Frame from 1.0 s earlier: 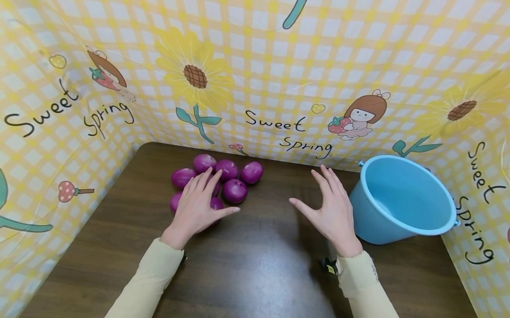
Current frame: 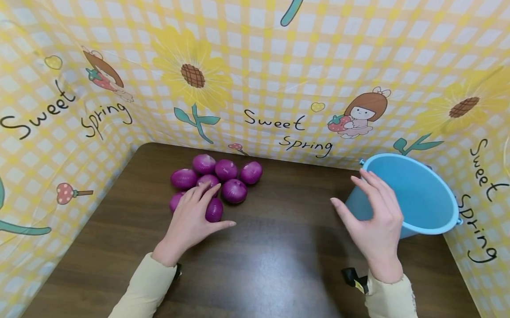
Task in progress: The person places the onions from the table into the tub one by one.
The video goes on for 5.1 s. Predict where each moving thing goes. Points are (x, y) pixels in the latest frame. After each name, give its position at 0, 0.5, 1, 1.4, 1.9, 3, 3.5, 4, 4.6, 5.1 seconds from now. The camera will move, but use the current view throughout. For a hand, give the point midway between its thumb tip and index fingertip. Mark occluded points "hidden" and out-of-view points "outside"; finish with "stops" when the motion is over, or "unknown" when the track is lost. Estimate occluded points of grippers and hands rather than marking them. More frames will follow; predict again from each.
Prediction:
light blue plastic tub: (403, 198) (403, 198) (403, 198) (403, 198) (400, 198) (376, 192) (352, 192) (337, 195) (314, 202) (310, 205)
purple onion: (213, 209) (213, 209) (212, 213) (211, 215) (211, 215) (217, 213) (220, 213) (222, 211) (224, 208) (224, 206)
left hand: (219, 203) (214, 209) (212, 211) (212, 214) (211, 215) (216, 212) (219, 212) unknown
right hand: (334, 188) (382, 184) (405, 195) (399, 206) (399, 219) (378, 217) (354, 219) (340, 222) (319, 236) (321, 227)

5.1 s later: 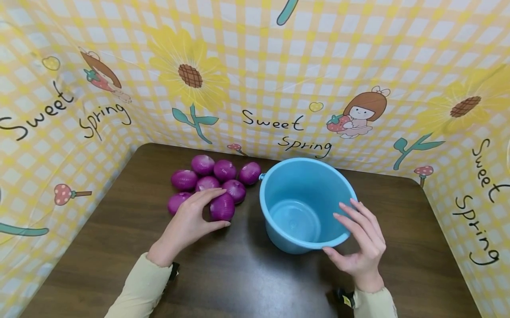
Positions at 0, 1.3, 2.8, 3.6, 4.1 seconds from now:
light blue plastic tub: (307, 206) (305, 206) (307, 205) (307, 205) (294, 210)
purple onion: (222, 207) (234, 184) (256, 182) (266, 178) (269, 177)
left hand: (220, 207) (229, 185) (250, 184) (261, 179) (264, 180)
right hand: (319, 229) (322, 225) (328, 225) (329, 224) (319, 230)

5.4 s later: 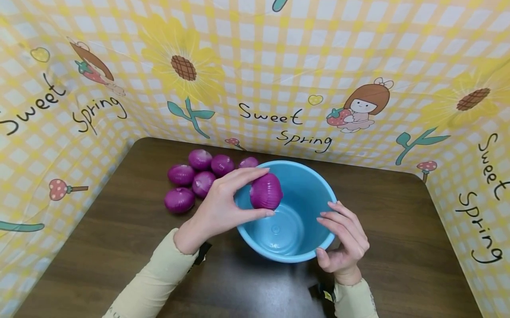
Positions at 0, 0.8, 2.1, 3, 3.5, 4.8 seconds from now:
purple onion: (265, 192) (290, 222) stops
left hand: (262, 193) (260, 192) (214, 159) (207, 172) (205, 177) (205, 181)

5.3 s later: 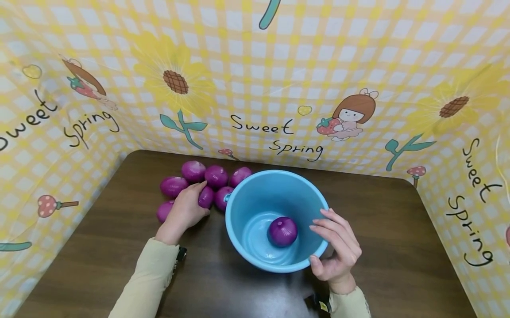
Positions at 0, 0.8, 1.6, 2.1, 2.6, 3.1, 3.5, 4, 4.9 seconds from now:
purple onion: (205, 197) (200, 193) (202, 183) (204, 180) (207, 179) (211, 179) (216, 180) (232, 186) (249, 199)
left hand: (200, 194) (197, 190) (199, 180) (200, 177) (201, 178) (205, 180) (210, 182) (224, 189) (243, 203)

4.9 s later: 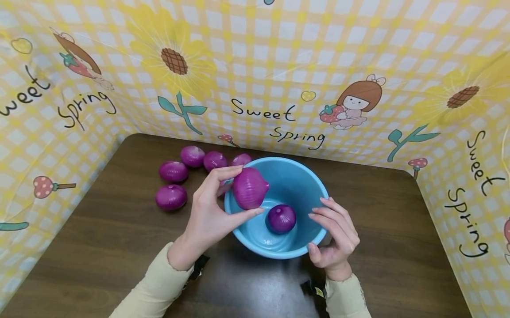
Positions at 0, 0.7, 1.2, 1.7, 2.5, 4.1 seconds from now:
purple onion: (249, 188) (252, 228) stops
left hand: (243, 191) (249, 193) (239, 190) (226, 185) (201, 179) (168, 177)

